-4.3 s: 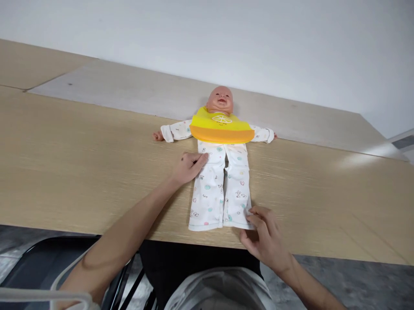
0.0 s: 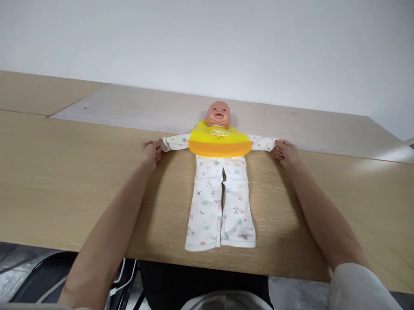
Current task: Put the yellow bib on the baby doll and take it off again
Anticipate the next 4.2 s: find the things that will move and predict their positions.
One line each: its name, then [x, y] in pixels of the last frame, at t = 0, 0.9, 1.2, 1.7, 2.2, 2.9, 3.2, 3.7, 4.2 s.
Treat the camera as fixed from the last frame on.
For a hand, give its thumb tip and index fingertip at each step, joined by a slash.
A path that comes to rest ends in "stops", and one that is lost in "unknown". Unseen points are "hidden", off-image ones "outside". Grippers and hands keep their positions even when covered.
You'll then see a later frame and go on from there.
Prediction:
right hand: [274, 141]/[279, 144] [270, 144]/[276, 151] [270, 144]/[276, 151] [271, 143]/[275, 150] [281, 144]/[280, 146] [239, 183]/[247, 179] [235, 178]/[240, 179] [227, 180]/[226, 180] [228, 180]/[225, 179]

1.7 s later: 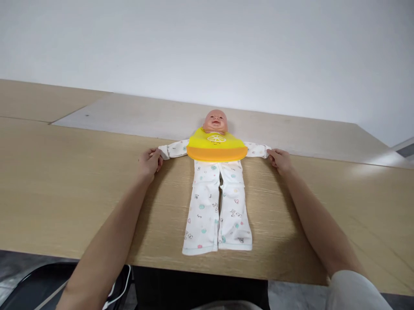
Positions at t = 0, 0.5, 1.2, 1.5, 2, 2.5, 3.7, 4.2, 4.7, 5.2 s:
left hand: [160, 150]/[161, 153] [158, 152]/[156, 149] [212, 186]/[205, 183] [211, 184]/[207, 185] [210, 183]/[207, 188] [213, 183]/[210, 184] [213, 185]/[217, 185] [212, 185]/[216, 185] [214, 184]/[215, 180] [210, 183]/[216, 181]
right hand: [266, 149]/[270, 156] [275, 150]/[275, 152] [235, 188]/[244, 183] [231, 182]/[236, 184] [224, 184]/[223, 184] [224, 185]/[222, 183] [222, 182]/[215, 180] [220, 185]/[215, 178] [220, 185]/[215, 183] [220, 186]/[215, 185]

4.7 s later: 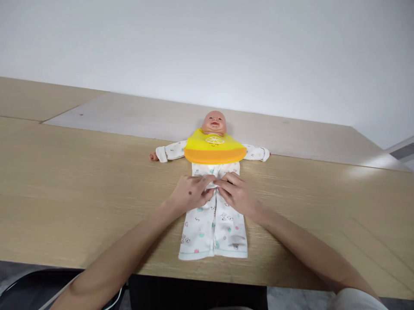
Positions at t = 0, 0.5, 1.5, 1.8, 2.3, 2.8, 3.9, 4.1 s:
left hand: [213, 187]/[213, 183] [209, 186]/[214, 184] [207, 185]/[212, 188] [207, 185]/[213, 188] [207, 185]/[213, 189] [206, 186]/[212, 189] [190, 173]/[196, 172] [178, 164]/[180, 166]
right hand: [219, 187]/[214, 186] [219, 189]/[214, 187] [249, 164]/[249, 166] [241, 166]/[242, 157] [244, 160]/[240, 156] [241, 167]/[240, 165] [258, 161]/[258, 163] unknown

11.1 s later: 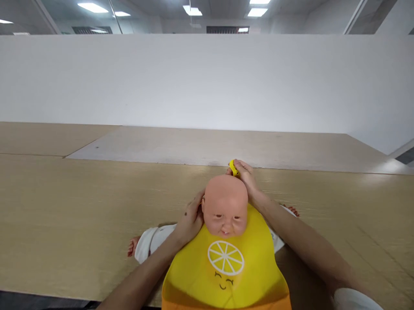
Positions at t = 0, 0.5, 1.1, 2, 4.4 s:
baby doll in white printed onesie: [224, 265] [224, 265] [224, 267] [224, 275] [224, 275]
yellow bib with orange pocket: [226, 269] [225, 267] [225, 267] [225, 263] [374, 238]
left hand: [204, 208]/[210, 190] [202, 208]/[212, 197] [203, 210]/[210, 201] [198, 206]/[201, 196] [197, 199]/[202, 198]
right hand: [233, 159]/[230, 167] [232, 162]/[232, 172] [231, 170]/[234, 178] [238, 185]/[242, 187] outside

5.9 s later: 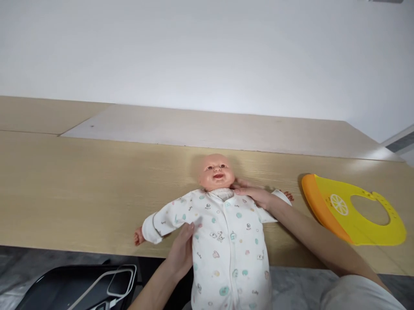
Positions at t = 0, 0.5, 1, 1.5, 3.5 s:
baby doll in white printed onesie: [228, 254] [235, 242] [226, 189] [217, 163] [211, 159]
left hand: [193, 220]/[198, 222] [204, 199]/[206, 196] [202, 155]/[210, 152] [201, 137]/[205, 139] [200, 137]/[206, 138]
right hand: [232, 193]/[225, 180] [236, 178]/[236, 169] [230, 142]/[227, 130] [220, 130]/[219, 123] [243, 149]/[245, 142]

